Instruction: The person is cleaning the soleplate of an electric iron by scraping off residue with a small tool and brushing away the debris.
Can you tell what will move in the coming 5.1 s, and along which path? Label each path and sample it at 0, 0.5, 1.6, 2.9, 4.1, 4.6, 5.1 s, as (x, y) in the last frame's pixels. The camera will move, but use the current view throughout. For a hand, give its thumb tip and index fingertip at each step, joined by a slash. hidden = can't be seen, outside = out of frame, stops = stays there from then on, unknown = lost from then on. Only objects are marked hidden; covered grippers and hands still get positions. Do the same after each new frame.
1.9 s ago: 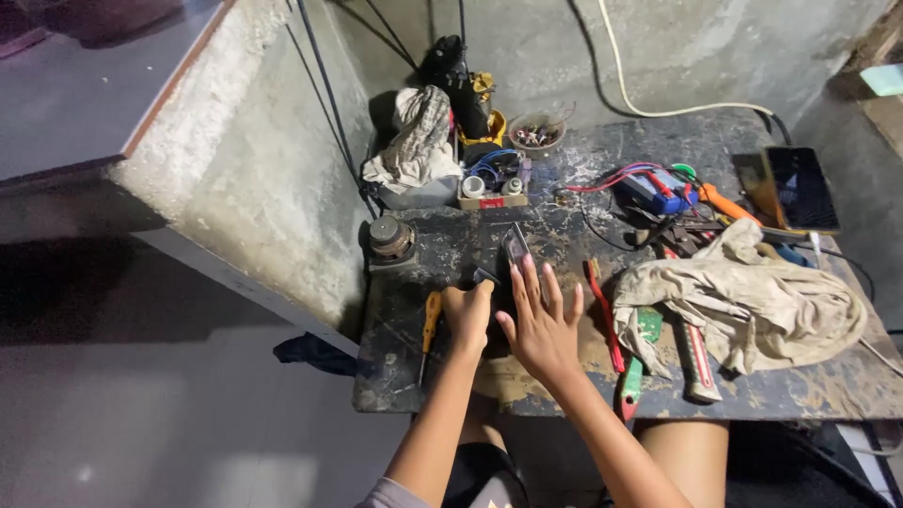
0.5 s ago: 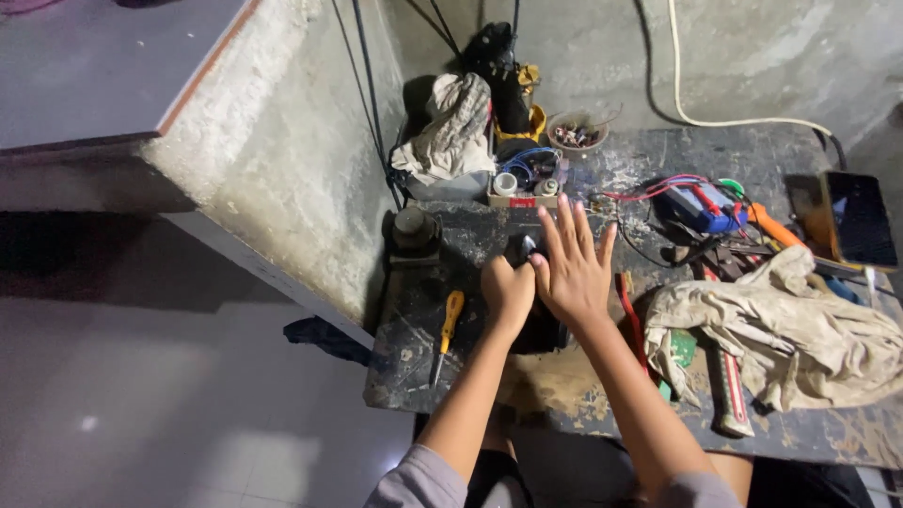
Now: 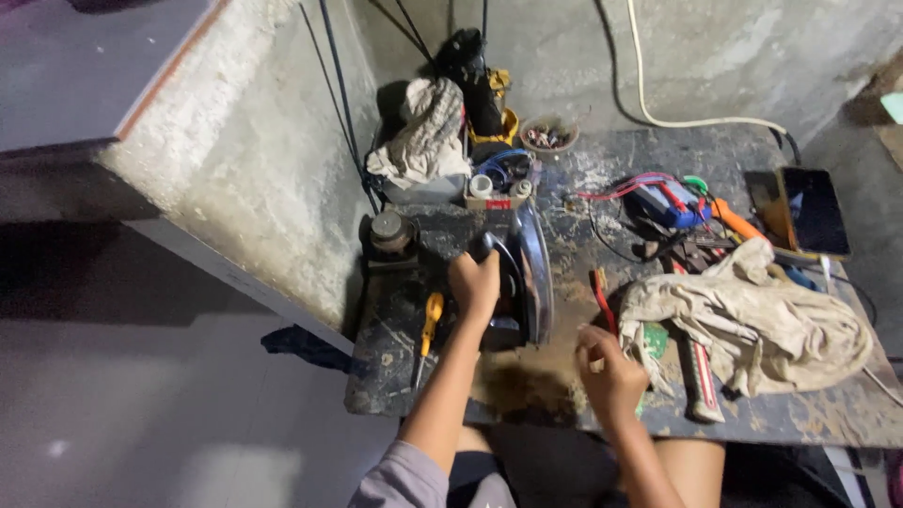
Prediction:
electric iron: (516, 285) (501, 296) (524, 344) (501, 382) (500, 372) (533, 364) (533, 371)
red wire brush: (607, 310) (611, 315) (626, 406) (542, 431) (526, 394) (515, 392) (494, 401)
left hand: (493, 252)/(484, 254) (472, 280)/(457, 277) (495, 336)/(487, 308) (426, 373)/(424, 398) (435, 341)/(420, 363) (466, 323)/(460, 339) (463, 339)/(458, 356)
right hand: (588, 344)/(583, 337) (637, 333)/(646, 337) (622, 442)/(623, 412) (558, 479)/(549, 447) (546, 442)/(537, 429) (533, 435)/(526, 408) (512, 447)/(504, 412)

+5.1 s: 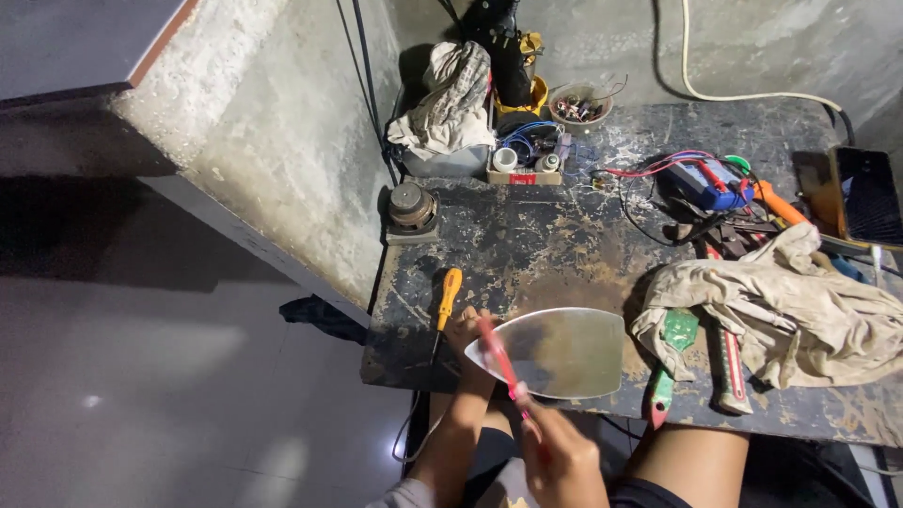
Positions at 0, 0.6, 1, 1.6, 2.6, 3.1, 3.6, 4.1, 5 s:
electric iron: (550, 353) (551, 347) (554, 341) (545, 334) (543, 338) (542, 332) (544, 339) (554, 345) (559, 351)
red wire brush: (512, 381) (521, 383) (545, 391) (567, 407) (582, 423) (603, 369) (617, 347) (622, 352) (567, 374)
right hand: (527, 428)/(521, 392) (534, 426)/(528, 409) (556, 436)/(553, 410) (579, 457)/(573, 429) (592, 435)/(596, 488) (610, 420)/(611, 381) (625, 384)/(621, 359) (635, 385)/(628, 366) (585, 415)/(571, 385)

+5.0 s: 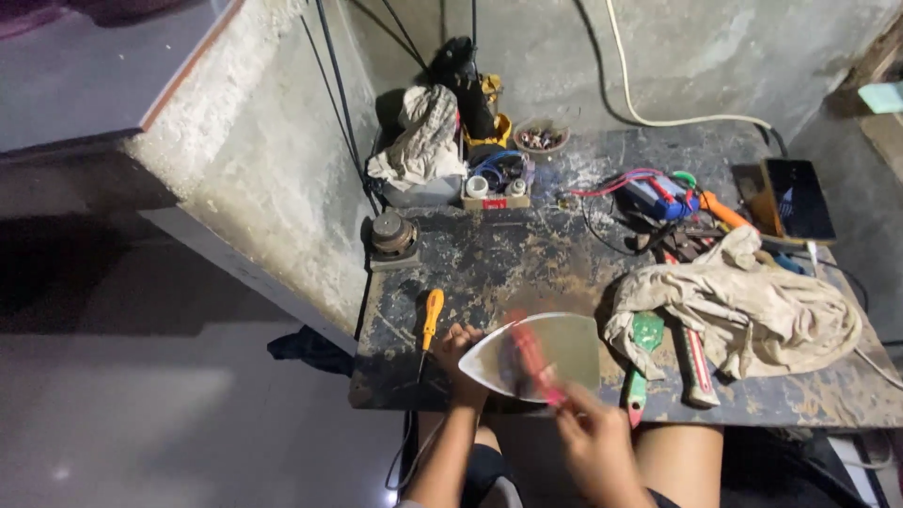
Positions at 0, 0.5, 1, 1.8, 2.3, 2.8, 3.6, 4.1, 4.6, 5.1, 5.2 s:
electric iron: (536, 357) (540, 358) (534, 355) (450, 385) (542, 331) (545, 344) (560, 349) (556, 351) (556, 348) (555, 338) (553, 341)
red wire brush: (539, 370) (536, 374) (596, 312) (539, 272) stops
yellow-handled screwdriver: (430, 326) (430, 326) (430, 326) (454, 292) (639, 375) (598, 448) (591, 418) (591, 428) (591, 439) (582, 409) (574, 399)
left hand: (470, 337)/(464, 350) (473, 337)/(468, 348) (468, 332)/(457, 352) (420, 296)/(419, 315) (473, 320)/(470, 338) (477, 326)/(481, 336) (496, 323)/(488, 339) (493, 318)/(483, 336) (499, 316)/(484, 331) (497, 304)/(482, 319) (497, 298)/(483, 312)
right hand: (562, 412)/(547, 384) (556, 424)/(544, 380) (610, 330)/(602, 304) (469, 292)/(465, 276) (652, 402)/(647, 370) (621, 478)/(612, 449) (615, 449)/(608, 450) unknown

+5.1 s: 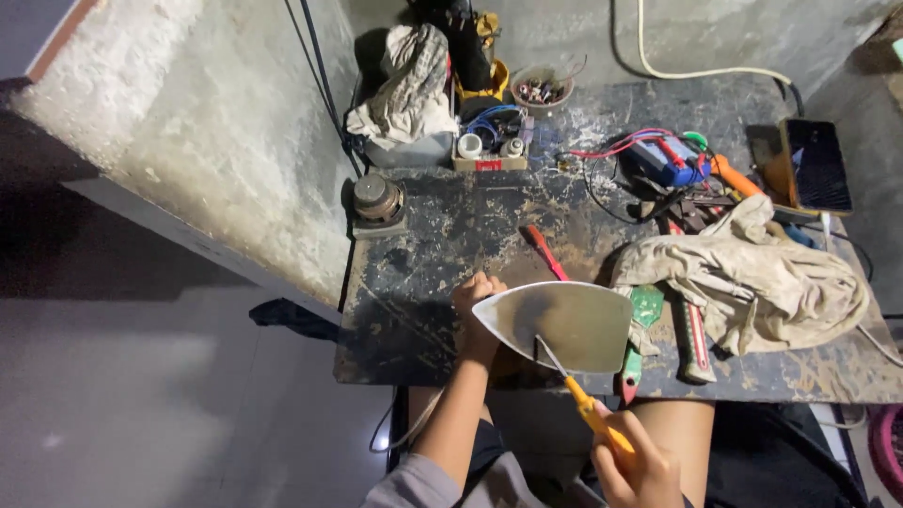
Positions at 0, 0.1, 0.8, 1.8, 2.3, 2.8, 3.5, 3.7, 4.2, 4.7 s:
electric iron: (557, 326) (556, 329) (573, 304) (591, 302) (594, 308) (595, 314) (588, 310) (588, 313) (594, 308) (595, 321)
yellow-handled screwdriver: (584, 402) (576, 391) (581, 379) (600, 359) (607, 372) (607, 381) (593, 373) (591, 363) (605, 348) (611, 361)
left hand: (496, 289)/(479, 304) (497, 282)/(480, 298) (541, 229)/(535, 248) (562, 231)/(543, 244) (567, 234)/(551, 247) (572, 234)/(556, 252) (571, 230)/(549, 249) (570, 231)/(547, 250) (574, 234)/(558, 253) (579, 234)/(568, 256)
right hand: (604, 447)/(601, 429) (596, 437)/(597, 423) (587, 408)/(580, 369) (605, 395)/(598, 352) (610, 407)/(605, 362) (612, 415)/(606, 373) (601, 415)/(590, 367) (599, 407)/(588, 360) (604, 393)/(600, 346) (614, 401)/(608, 353)

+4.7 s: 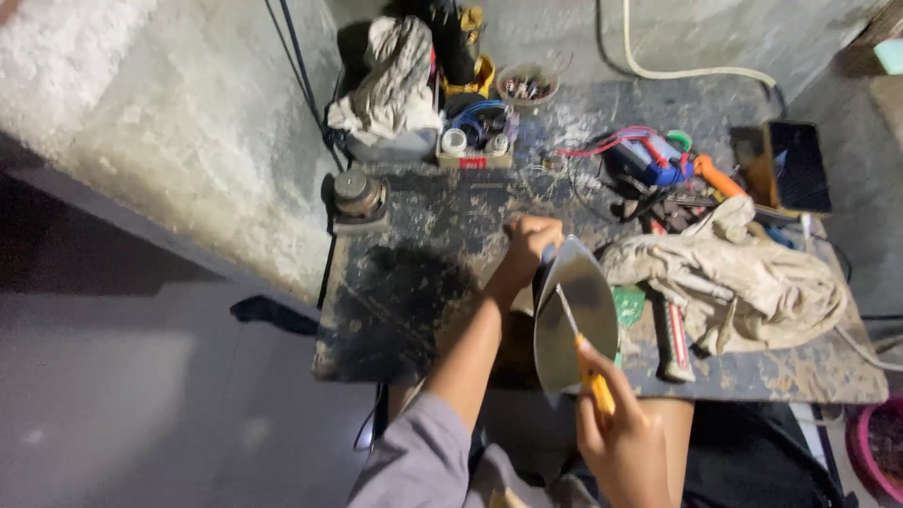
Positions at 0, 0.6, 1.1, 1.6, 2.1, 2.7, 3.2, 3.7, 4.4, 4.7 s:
electric iron: (573, 316) (570, 311) (570, 301) (567, 292) (576, 285) (535, 259) (539, 264) stops
yellow-handled screwdriver: (587, 357) (581, 346) (581, 349) (569, 329) (598, 340) (621, 355) (566, 332) (564, 310) (579, 275) (577, 273)
left hand: (558, 228)/(546, 250) (553, 228)/(535, 247) (547, 215)/(531, 236) (553, 212)/(546, 229) (554, 207)/(538, 223) (503, 200)/(500, 213) (529, 198)/(522, 212) (535, 207)/(518, 212) (537, 193)/(522, 209) (535, 199)/(517, 211)
right hand: (589, 398)/(583, 349) (583, 389)/(579, 343) (591, 380)/(577, 342) (570, 359)/(564, 321) (599, 373)/(596, 329) (622, 379)/(630, 354) (571, 355)/(574, 332) (564, 339)/(569, 310) (578, 311)/(573, 293) (577, 308)/(574, 302)

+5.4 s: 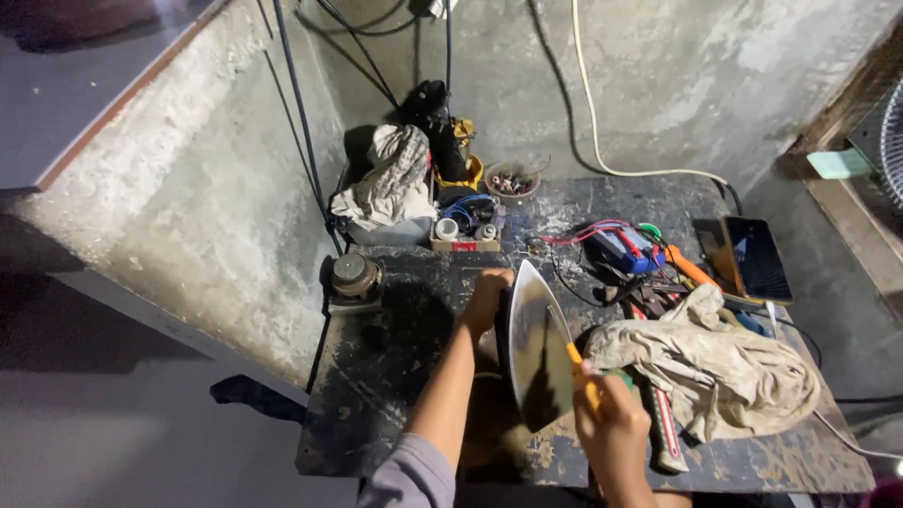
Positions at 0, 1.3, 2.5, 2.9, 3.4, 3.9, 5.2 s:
electric iron: (539, 347) (531, 343) (528, 357) (532, 367) (532, 362) (529, 371) (538, 379)
yellow-handled screwdriver: (577, 361) (575, 362) (629, 424) stops
left hand: (514, 286)/(501, 294) (500, 286)/(485, 297) (503, 287)/(495, 304) (516, 294)/(504, 304) (514, 286)/(494, 302) (521, 290)/(502, 306) (542, 299)/(517, 308)
right hand: (572, 389)/(579, 396) (567, 385)/(565, 373) (617, 369)/(616, 367) (535, 308)/(531, 305) (549, 368)/(543, 364) (547, 331)/(540, 329) (556, 368)/(550, 360)

